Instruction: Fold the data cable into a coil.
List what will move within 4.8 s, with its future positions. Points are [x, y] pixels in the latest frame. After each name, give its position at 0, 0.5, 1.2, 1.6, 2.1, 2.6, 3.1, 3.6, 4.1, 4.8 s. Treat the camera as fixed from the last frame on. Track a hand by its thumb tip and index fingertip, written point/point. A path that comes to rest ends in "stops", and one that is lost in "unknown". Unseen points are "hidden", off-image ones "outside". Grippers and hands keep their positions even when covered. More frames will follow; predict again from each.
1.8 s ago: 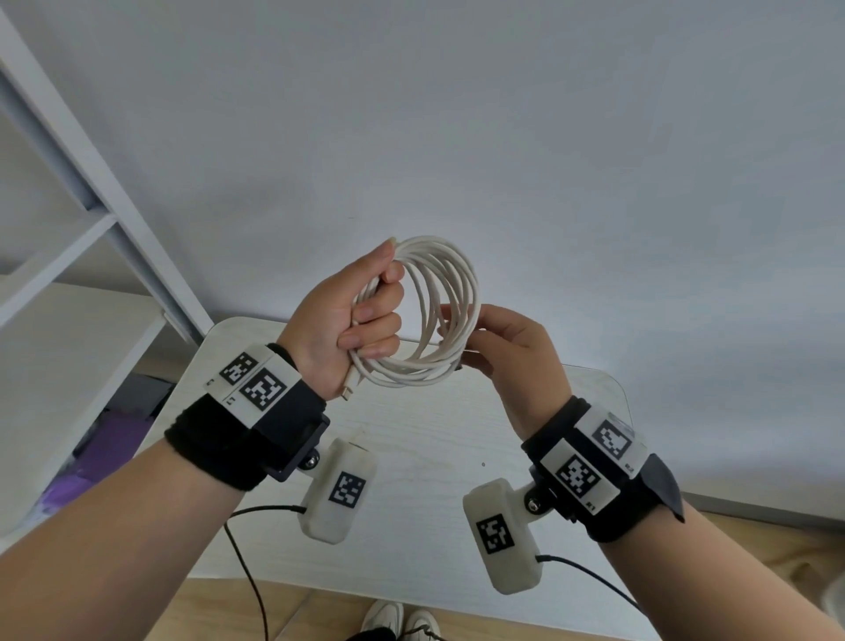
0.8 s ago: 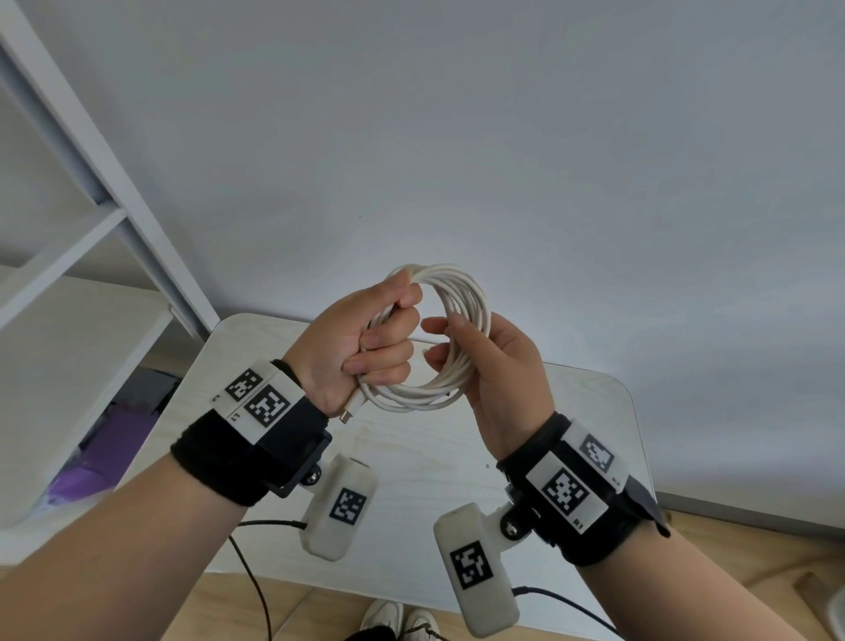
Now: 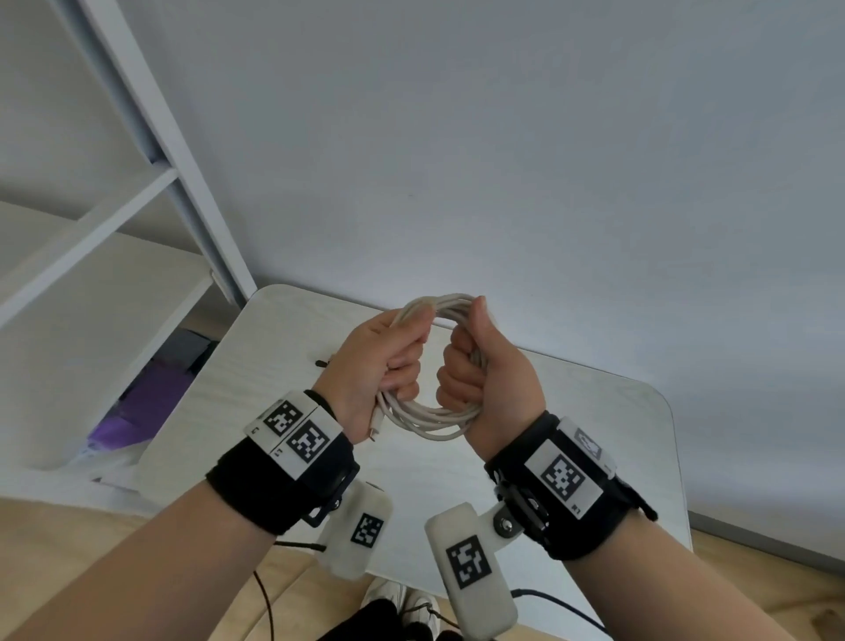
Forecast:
coiled white data cable: [433, 367] [406, 381] [377, 408] [383, 420] [391, 417] [359, 466] [340, 454] [363, 437] [369, 417] [379, 416]
left hand: [430, 304]/[422, 336] [403, 337]/[403, 346] [403, 368]/[385, 373] [413, 381]/[408, 354] [396, 369]/[413, 374] [352, 408]/[368, 406] [334, 396]/[345, 399] [350, 385]/[365, 396] [356, 396]/[357, 427] [367, 396]/[362, 417]
right hand: [480, 297]/[482, 353] [432, 321]/[445, 376] [380, 401]/[383, 370] [389, 351]/[396, 360] [409, 351]/[416, 365] [373, 413]/[368, 426] [358, 405]/[346, 416] [364, 391]/[372, 395] [380, 374]/[387, 379] [393, 383]/[395, 384]

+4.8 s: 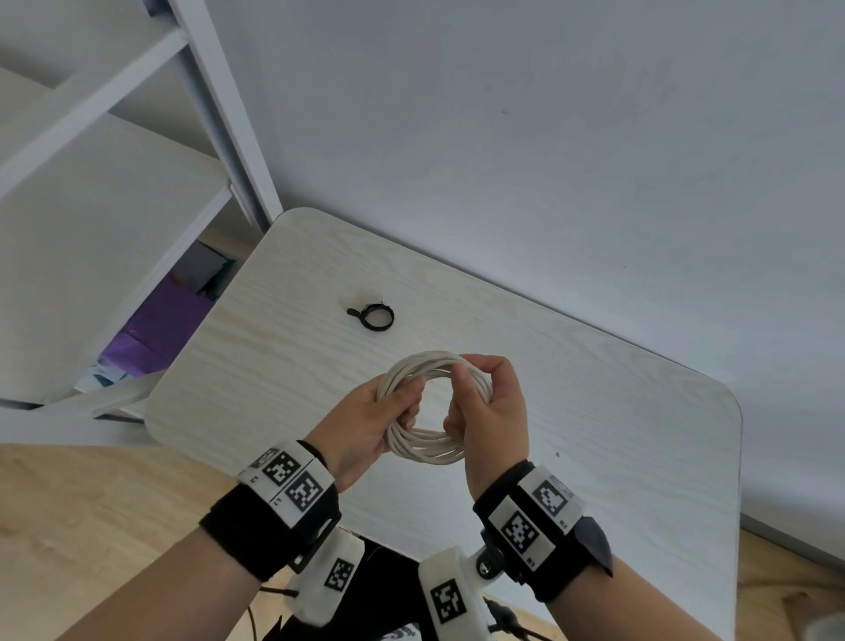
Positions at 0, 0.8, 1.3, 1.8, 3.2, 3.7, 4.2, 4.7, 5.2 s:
coiled white data cable: [433, 407] [416, 410] [407, 406] [405, 403] [372, 359] [390, 360] [423, 353] [439, 359] [444, 362]
left hand: [421, 382]/[413, 406] [405, 378]/[408, 391] [398, 372]/[400, 394] [393, 354]/[387, 393] [340, 315]/[339, 363] [353, 321]/[359, 377] [406, 338]/[412, 392] [426, 347]/[438, 385] [433, 357]/[446, 378]
right hand: [453, 367]/[455, 369] [439, 376]/[433, 379] [431, 369]/[429, 376] [428, 371]/[423, 377] [431, 369]/[408, 368] [417, 377]/[430, 357] [453, 355]/[423, 353] [477, 352]/[466, 341] [482, 355]/[475, 347]

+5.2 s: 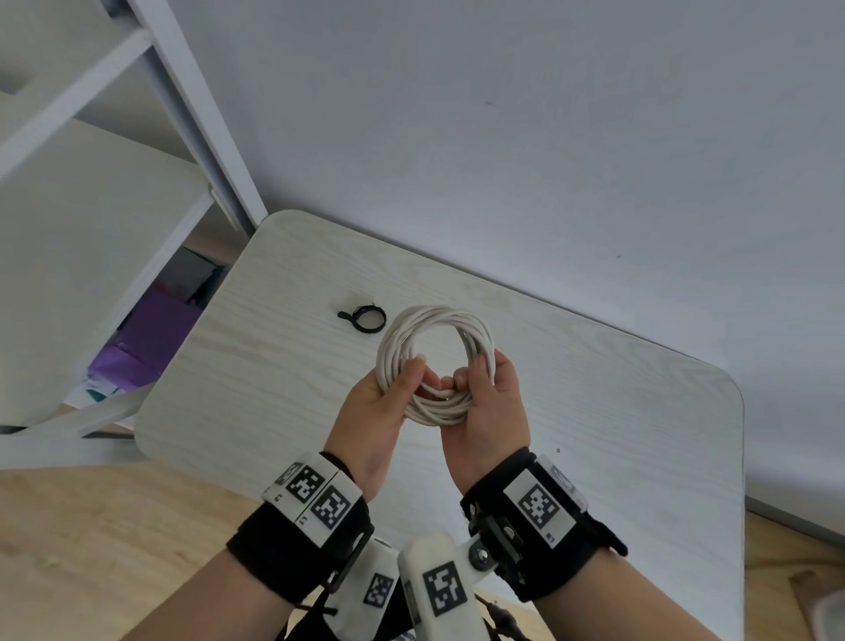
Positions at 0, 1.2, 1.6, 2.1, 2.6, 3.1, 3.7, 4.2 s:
coiled white data cable: [436, 365] [447, 423] [444, 431] [424, 450] [407, 433] [373, 402] stops
left hand: [423, 361]/[438, 382] [467, 375]/[479, 350] [472, 392]/[497, 362] [439, 414]/[449, 401] [417, 380]/[426, 376] [381, 351]/[389, 353] stops
right hand: [475, 355]/[468, 347] [464, 387]/[459, 381] [463, 401]/[468, 374] [442, 421]/[440, 400] [415, 400]/[420, 369] [397, 350]/[383, 347] [402, 345]/[394, 345] [392, 409]/[398, 367]

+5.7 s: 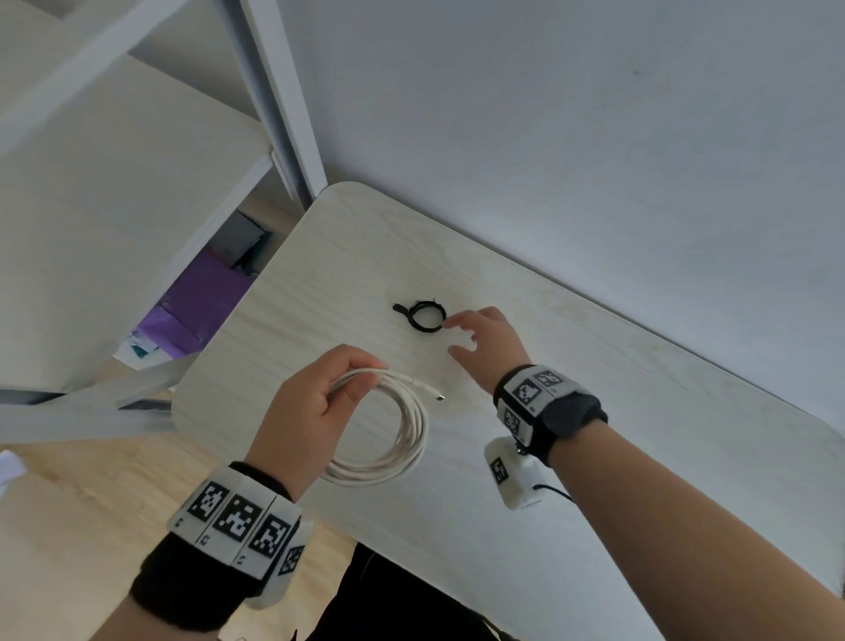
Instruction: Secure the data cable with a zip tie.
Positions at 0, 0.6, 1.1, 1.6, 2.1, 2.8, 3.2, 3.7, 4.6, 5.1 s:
coiled white data cable: [372, 427] [384, 416] [599, 471] outside outside outside outside outside outside outside
black cable tie strap: [424, 316] [441, 300] [659, 342] outside outside outside outside outside outside outside
left hand: [376, 375]/[389, 375] [386, 360]/[402, 357] [631, 371]/[648, 379] outside unknown
right hand: [451, 341]/[443, 321] [447, 321]/[451, 319] [661, 385]/[653, 368] outside outside outside outside outside outside unknown

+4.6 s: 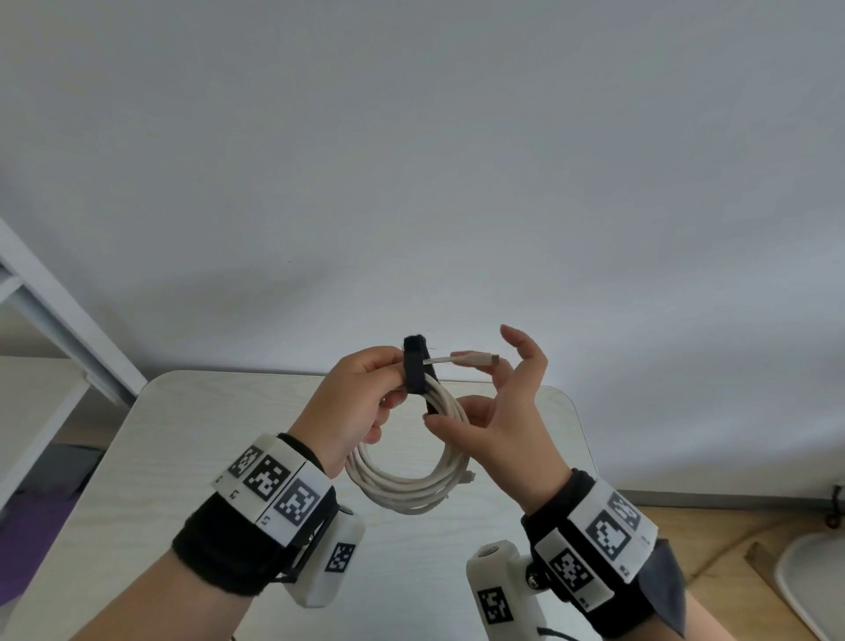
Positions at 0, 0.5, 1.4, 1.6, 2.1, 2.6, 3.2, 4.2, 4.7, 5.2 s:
black cable tie strap: [417, 366] [429, 372] [430, 360] [434, 364] [429, 363] [435, 360] [436, 359] [433, 368] [431, 373] [423, 387]
left hand: [411, 368]/[429, 377] [426, 367]/[433, 386] [423, 360]/[422, 391] [425, 361]/[419, 392] [419, 358]/[420, 387] [420, 359]/[423, 387] [423, 356]/[417, 388] [424, 370]/[425, 402] [434, 363]/[425, 401] [436, 367]/[428, 381]
right hand: [431, 418]/[490, 332] [449, 431]/[460, 337] [445, 386]/[467, 349] [448, 382]/[449, 372] [437, 420]/[434, 408] [428, 405]/[422, 409] [438, 400]/[437, 404] [439, 393]/[439, 403] [435, 407]/[432, 416] [418, 431]/[418, 444]

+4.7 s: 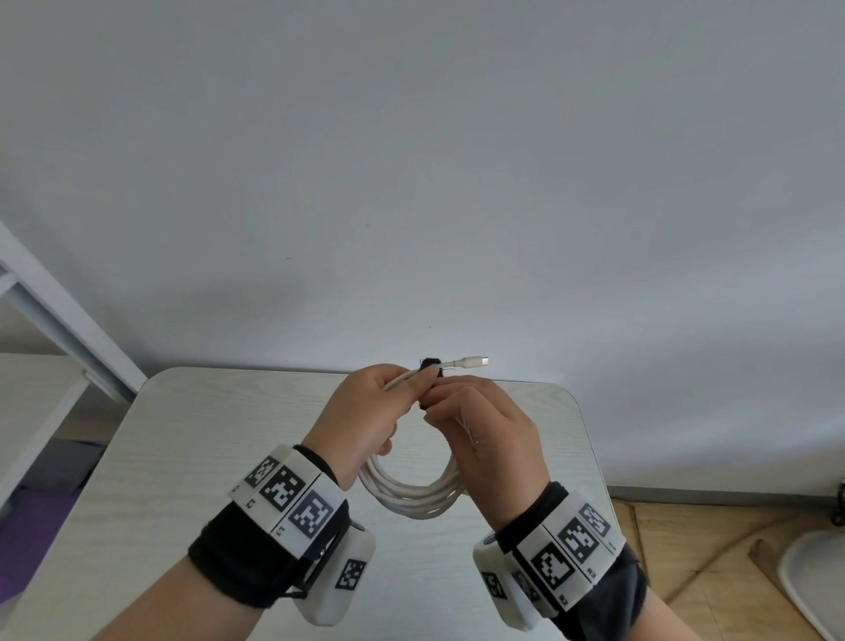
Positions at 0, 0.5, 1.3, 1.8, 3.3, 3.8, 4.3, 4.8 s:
coiled white data cable: [415, 453] [409, 439] [433, 450] [437, 468] [425, 440] [413, 465] [394, 491] [388, 499]
black cable tie strap: [430, 374] [422, 388] [455, 399] [457, 396] [443, 399] [428, 435] [407, 464] [394, 471]
left hand: [434, 364]/[425, 402] [436, 368]/[428, 382] [449, 389]/[456, 397] [442, 394]/[433, 413] [432, 380]/[443, 384] [423, 421]/[427, 412] [380, 485]/[395, 448] [371, 494]/[379, 460]
right hand: [435, 409]/[432, 418] [418, 434]/[417, 447] [462, 368]/[467, 375] [453, 356]/[464, 353] [438, 377]/[410, 370] [424, 421]/[411, 426] [404, 454]/[397, 458] [394, 458]/[386, 462]

